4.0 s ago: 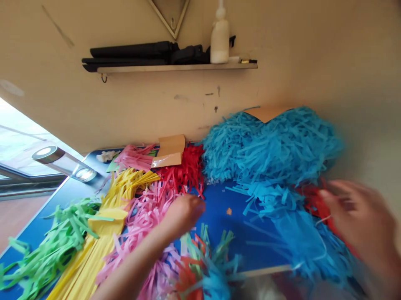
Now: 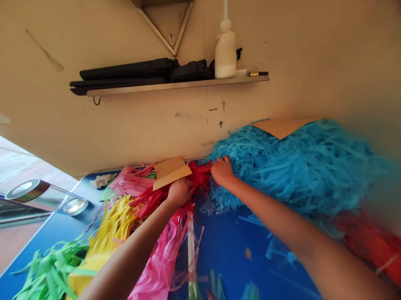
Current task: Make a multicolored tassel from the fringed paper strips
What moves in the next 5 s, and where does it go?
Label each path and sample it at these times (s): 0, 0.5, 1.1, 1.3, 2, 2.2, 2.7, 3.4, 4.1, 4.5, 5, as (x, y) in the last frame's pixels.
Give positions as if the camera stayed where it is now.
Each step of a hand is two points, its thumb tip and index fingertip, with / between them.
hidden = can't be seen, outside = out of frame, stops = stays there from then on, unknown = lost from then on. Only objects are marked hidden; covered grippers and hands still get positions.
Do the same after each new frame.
red fringed paper strip: hidden hidden (176, 174) (168, 171) (160, 185) (185, 217) (243, 256) (239, 257) (229, 252) (226, 249) (225, 248)
folded brown cardboard piece: (171, 172) (171, 172) (163, 165) (165, 167) (178, 179) stops
left hand: (194, 190)/(191, 187) (193, 188)/(190, 186) (170, 172)/(171, 171) (160, 164)/(162, 162) (165, 192)/(167, 185) (169, 234)/(181, 211) (220, 274)/(232, 259) (234, 280)/(240, 261) (218, 268)/(226, 266) (214, 252)/(213, 251) (213, 245)/(208, 251)
right hand: (215, 169)/(214, 173) (200, 178)/(201, 178) (180, 201)/(183, 191) (173, 208)/(180, 193) (177, 281)/(158, 240) (160, 294)/(151, 246) (305, 249)/(276, 233) (255, 277)/(244, 250) (253, 274)/(240, 256) (239, 240)/(240, 243) (236, 237)/(240, 240)

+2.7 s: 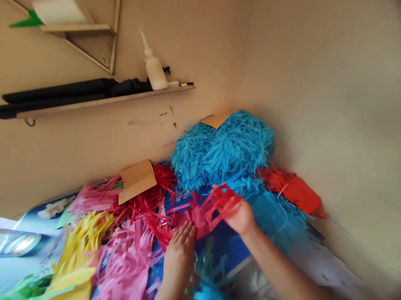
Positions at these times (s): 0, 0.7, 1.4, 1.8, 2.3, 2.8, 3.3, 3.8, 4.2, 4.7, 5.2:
red fringed paper strip: (199, 218) (201, 223) (193, 223) (192, 222) (192, 223) (196, 219) (194, 217) (192, 216) stops
left hand: (187, 240)/(196, 227) (201, 242)/(204, 227) (185, 236)/(192, 233) (182, 227)/(183, 228) (182, 223)/(180, 231) (184, 223)/(186, 219) (187, 231)/(190, 228) (186, 224)/(190, 223) (180, 220)/(181, 224) (180, 217)/(177, 224) (187, 221)/(187, 220)
right hand: (231, 196)/(216, 193) (210, 230)/(202, 215) (211, 230)/(201, 221) (201, 212)/(203, 215) (200, 211)/(203, 213) (206, 201)/(206, 200) (204, 217)/(204, 218) (201, 219)/(197, 213) (201, 209)/(204, 212) (201, 207)/(206, 209) (197, 212)/(200, 214)

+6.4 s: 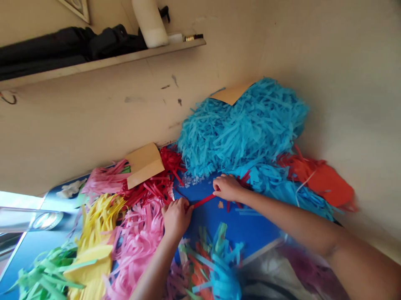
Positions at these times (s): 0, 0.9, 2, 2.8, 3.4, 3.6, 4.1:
red fringed paper strip: (202, 202) (201, 202) (203, 200) (199, 231) (196, 267) (179, 267) (197, 275)
left hand: (191, 205)/(191, 207) (198, 204)/(199, 205) (194, 205)/(197, 203) (190, 227)/(196, 225) (191, 248)/(196, 245) (154, 251)/(155, 244) (193, 237)/(195, 239)
right hand: (215, 193)/(217, 192) (206, 199)/(207, 198) (211, 192)/(215, 192) (192, 226)/(200, 234) (185, 241)/(191, 240) (200, 197)/(196, 196) (203, 220)/(200, 218)

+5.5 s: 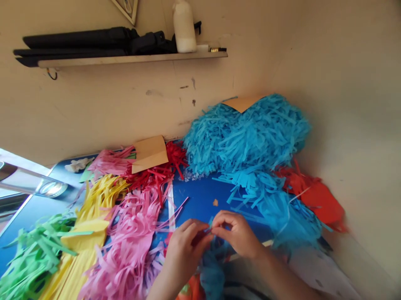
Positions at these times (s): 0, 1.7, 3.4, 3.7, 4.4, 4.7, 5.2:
red fringed paper strip: (199, 246) hidden hidden (197, 259) stops
white string: (290, 203) (299, 200) (201, 220) (199, 228) (201, 233) (203, 224) (203, 237)
right hand: (210, 227)/(213, 231) (320, 183)/(314, 187) (210, 225)/(211, 235) (205, 237)/(207, 253) (208, 236)/(210, 249) (211, 229)/(213, 242) (209, 242)/(212, 257)

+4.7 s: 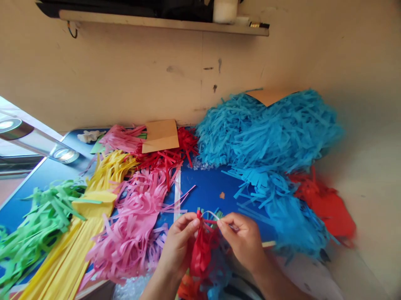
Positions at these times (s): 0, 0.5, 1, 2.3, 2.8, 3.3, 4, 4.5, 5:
red fringed paper strip: (202, 247) (203, 246) (203, 250) (202, 257) (222, 253) (189, 249) stops
white string: (211, 213) (210, 226) (206, 226) (207, 215) (243, 209) (279, 204) stops
pink fringed paper strip: (137, 221) (137, 221) (137, 221) (137, 221) (137, 221) (137, 221) (137, 218) (142, 209) (143, 203)
left hand: (201, 221)/(197, 219) (200, 221)/(197, 218) (202, 222)/(198, 220) (208, 228)/(199, 214) (234, 241)/(245, 240) (163, 224)/(170, 216) (132, 216)/(132, 208) (146, 208)/(148, 206) (150, 202)/(154, 202)
right hand: (220, 220)/(221, 233) (218, 232)/(220, 247) (216, 224)/(212, 228) (210, 227)/(205, 217) unknown

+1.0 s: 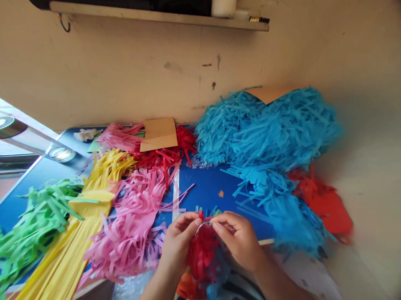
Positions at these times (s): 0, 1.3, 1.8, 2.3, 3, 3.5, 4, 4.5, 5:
red fringed paper strip: (202, 248) (200, 256) (221, 251) (187, 248) stops
white string: (204, 224) (206, 213) (241, 208) (278, 202) stops
pink fringed paper strip: (133, 219) (133, 219) (133, 219) (133, 219) (135, 217) (140, 208) (141, 202) (143, 206) (141, 203)
left hand: (200, 221)/(197, 218) (207, 227)/(198, 213) (232, 240)/(243, 238) (162, 223)/(168, 215) (130, 215)/(130, 207) (143, 207)/(146, 205) (148, 201)/(152, 201) (138, 198)/(142, 197) (136, 197)/(137, 197)
right hand: (214, 223)/(210, 226) (209, 225)/(204, 216) unknown

